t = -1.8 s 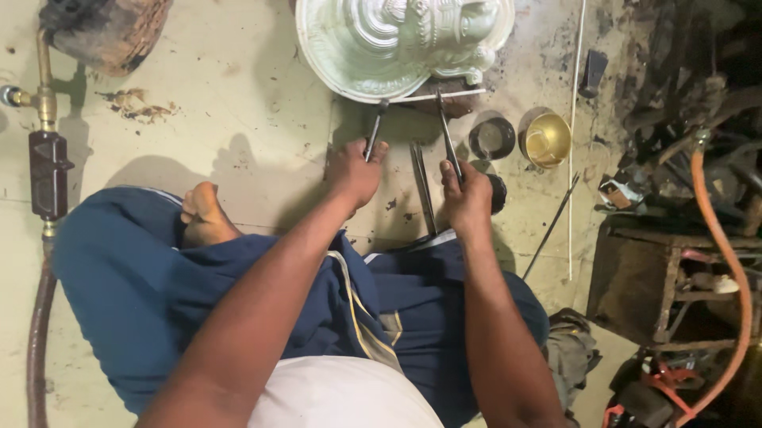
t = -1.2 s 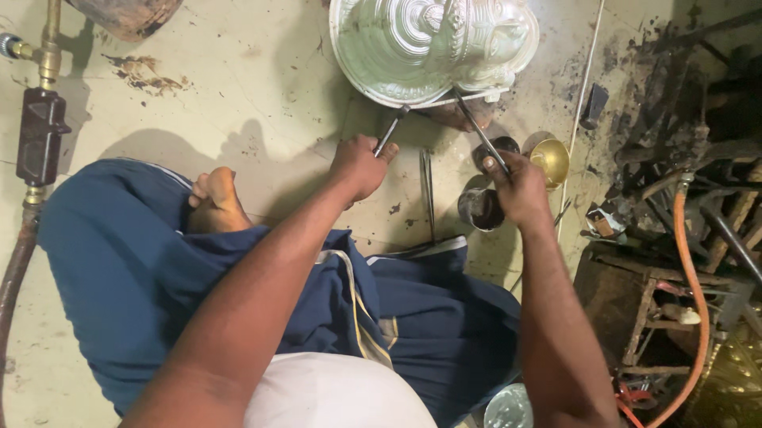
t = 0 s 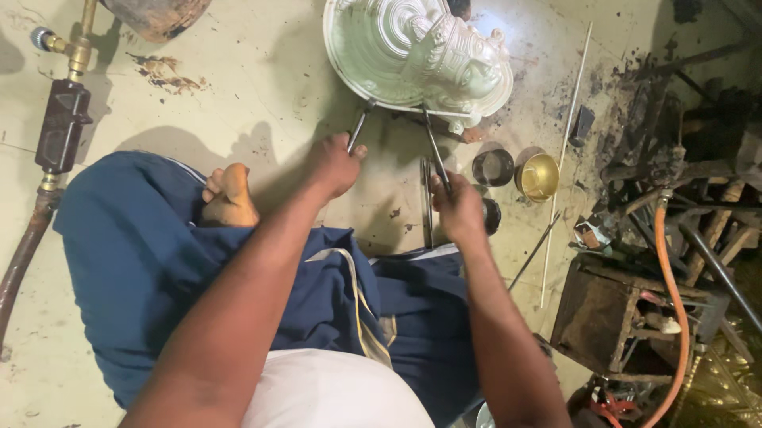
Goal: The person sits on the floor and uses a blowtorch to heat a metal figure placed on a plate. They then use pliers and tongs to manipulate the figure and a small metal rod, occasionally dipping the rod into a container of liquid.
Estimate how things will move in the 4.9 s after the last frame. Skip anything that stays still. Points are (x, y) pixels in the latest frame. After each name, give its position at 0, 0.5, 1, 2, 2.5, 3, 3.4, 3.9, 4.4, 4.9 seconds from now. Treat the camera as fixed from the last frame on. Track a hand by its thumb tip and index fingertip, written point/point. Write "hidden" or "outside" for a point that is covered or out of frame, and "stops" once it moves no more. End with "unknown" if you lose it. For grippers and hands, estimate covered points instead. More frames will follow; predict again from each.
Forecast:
round-headed black pincers: (358, 128) (367, 134) (374, 136) (381, 135) (380, 135) (363, 141) (367, 138) (367, 138) (323, 146) (325, 139)
pointed metal pliers: (436, 155) (422, 162) (424, 155) (425, 155) (422, 155) (383, 200) (377, 197) (374, 198) (364, 198) (361, 204)
silver deity face figure: (417, 55) (415, 52) (413, 51) (412, 54) (412, 55) (397, 68) (399, 59) (400, 57) (395, 44) (395, 44)
left hand: (365, 147)/(349, 152) (363, 151)/(352, 155) (366, 150)/(355, 157) (373, 151)/(362, 159) (374, 149)/(363, 152) (364, 158)/(356, 165) (362, 151)/(355, 155) (361, 153)/(351, 158) (310, 194)/(281, 143) (291, 186)/(281, 142)
right hand: (432, 178)/(434, 178) (417, 188)/(414, 191) (417, 182)/(416, 186) (419, 178)/(417, 196) (416, 179)/(412, 197) (388, 228)/(400, 216) (383, 227)/(387, 209) (377, 226)/(386, 207) (370, 244)/(386, 208) (347, 250)/(370, 213)

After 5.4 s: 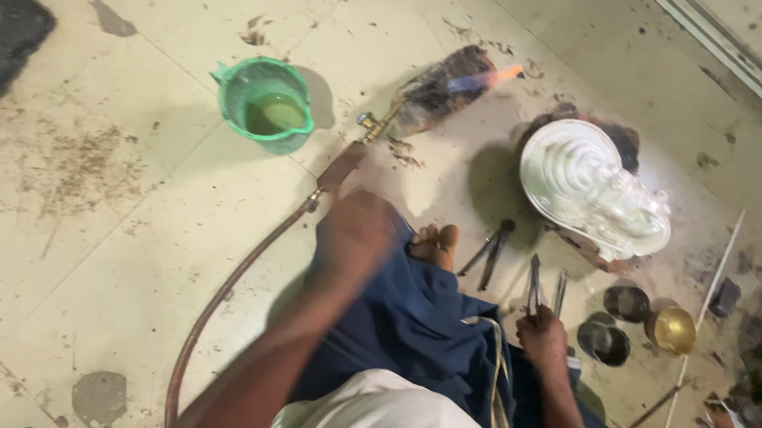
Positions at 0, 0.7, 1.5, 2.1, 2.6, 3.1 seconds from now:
pointed metal pliers: (533, 289) (260, 154) (197, 175) (159, 180) (140, 180) (119, 180)
green plastic jug: (267, 103) (276, 124) (218, 136) (193, 152) (222, 183) (188, 169)
left hand: (390, 218)/(375, 200) (198, 150)/(167, 104) (125, 176)/(121, 178) (104, 193)/(99, 193) (120, 231)/(114, 223) (94, 206)/(85, 190)
right hand: (520, 317)/(526, 314) (272, 178)/(270, 153) (199, 215)/(210, 139) (231, 220)/(213, 164) (169, 212)/(168, 198) (154, 222)/(133, 210)

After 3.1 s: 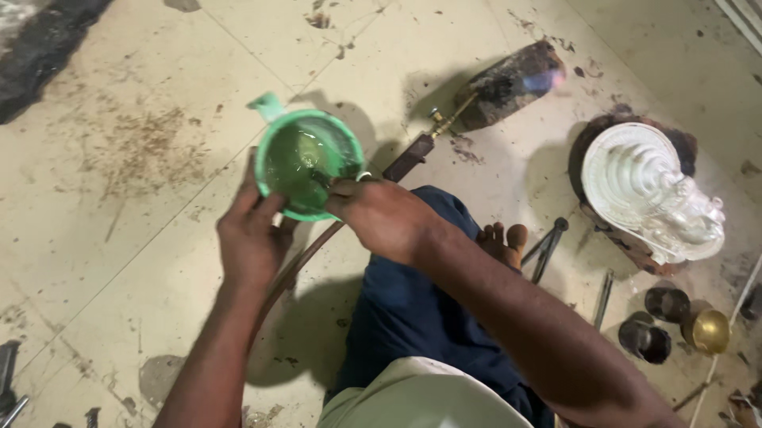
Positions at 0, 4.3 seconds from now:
pointed metal pliers: (324, 181) (643, 313)
right hand: (357, 222)/(332, 210) outside

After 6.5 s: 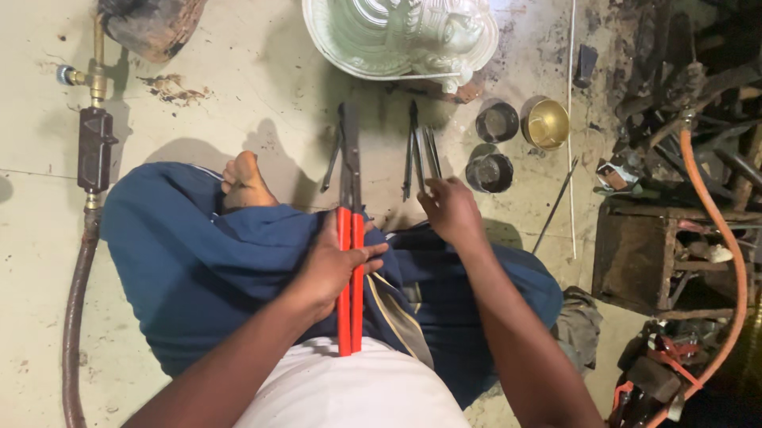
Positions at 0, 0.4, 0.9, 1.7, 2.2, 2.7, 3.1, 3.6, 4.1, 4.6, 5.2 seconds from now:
round-headed black pincers: (337, 145) (337, 145) (337, 145) (337, 145) (337, 145) (337, 145) (347, 131) (366, 115) (376, 98) stops
pointed metal pliers: (413, 147) (413, 147) (413, 147) (397, 130) (404, 151) (405, 135) (412, 140) (419, 132) (423, 125) stops
red-handled metal shears: (350, 220) (281, 190) outside outside (10, 142) stops
left hand: (365, 250)/(357, 213) (294, 226)/(279, 187) (7, 184)/outside (3, 172)/outside (327, 146)/(315, 112) (344, 144)/(331, 134) (346, 136)/(333, 132) (372, 138)/(375, 129) (382, 117)/(386, 114) (378, 112)/(375, 117) (376, 113)/(377, 111)
right hand: (422, 195)/(428, 181) (420, 193)/(426, 179) (401, 190)/(408, 176) (388, 160)/(404, 146) (397, 176)/(411, 158) (403, 145)/(398, 149) (410, 151)/(410, 156) (416, 145)/(415, 147) (421, 141)/(420, 142) (418, 139)/(421, 131) (418, 139)/(419, 133)

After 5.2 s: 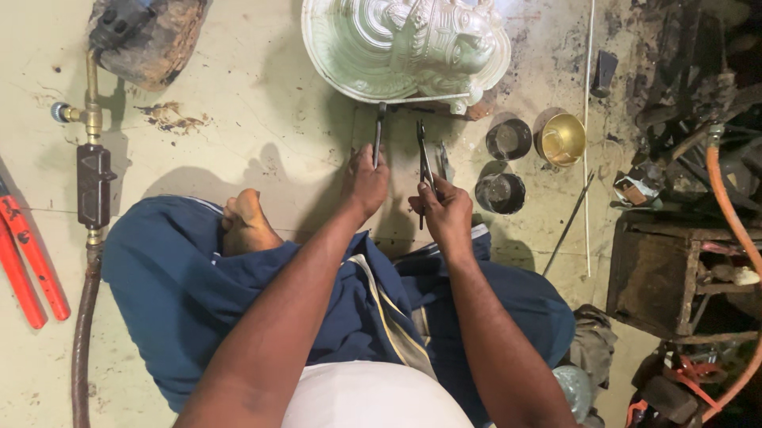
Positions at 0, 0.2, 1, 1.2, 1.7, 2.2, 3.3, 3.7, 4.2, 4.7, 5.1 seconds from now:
round-headed black pincers: (377, 137) (378, 134) (388, 132) (388, 131) (390, 129) (395, 125) (399, 122) stops
pointed metal pliers: (424, 163) (426, 161) (456, 139) (461, 135) (472, 130) (475, 123) (489, 104) (489, 104) (488, 102) (485, 102) (475, 105)
silver deity face figure: (405, 46) (404, 46) (411, 43) (410, 41) (413, 39) (418, 38) (422, 37) stops
left hand: (379, 155)/(380, 151) (379, 154)/(380, 153) (380, 144)/(377, 146) (379, 144)/(375, 146) (382, 143)/(376, 141) (380, 140)/(375, 132) (376, 148)/(372, 132) (378, 146)/(374, 130) (384, 147)/(384, 139) (386, 145)/(385, 138) (383, 139)/(379, 131)
right hand: (423, 185)/(424, 175) (425, 183)/(427, 174) (453, 162)/(446, 157) (459, 157)/(454, 151) (474, 153)/(478, 130) (486, 153)/(481, 123) (501, 128)/(503, 113) (502, 130)/(504, 111) (498, 131)/(501, 109) (493, 129)/(499, 111) (476, 135)/(485, 119)

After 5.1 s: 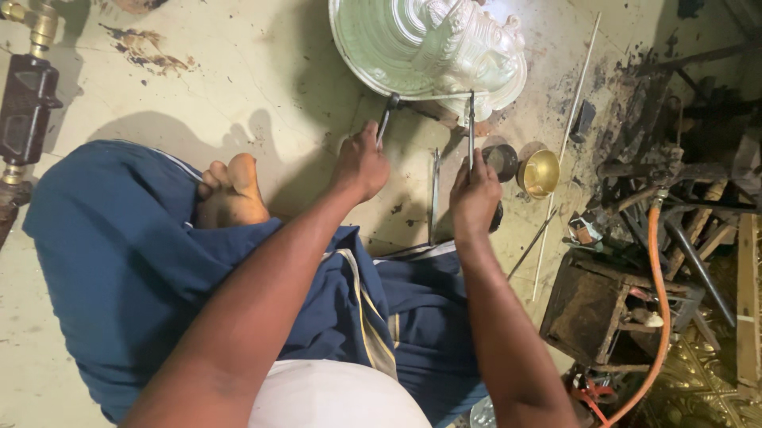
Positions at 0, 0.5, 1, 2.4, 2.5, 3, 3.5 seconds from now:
round-headed black pincers: (386, 121) (402, 103) (434, 81) (362, 108) stops
pointed metal pliers: (472, 133) (446, 133) (456, 94) (423, 156) (421, 161) (434, 135) (445, 123)
silver deity face figure: (426, 46) (436, 22) (464, 10) (416, 26) stops
left hand: (378, 145)/(374, 135) (396, 137)/(388, 121) (436, 115)/(417, 116) (350, 138)/(345, 115) (348, 138)/(344, 114) (348, 137)/(337, 100) (350, 134)/(344, 124)
right hand: (467, 162)/(477, 148) (432, 155)/(432, 152) (431, 121)/(434, 117) (416, 173)/(411, 173) (417, 176)/(408, 173) (438, 160)/(438, 171) (456, 149)/(455, 133)

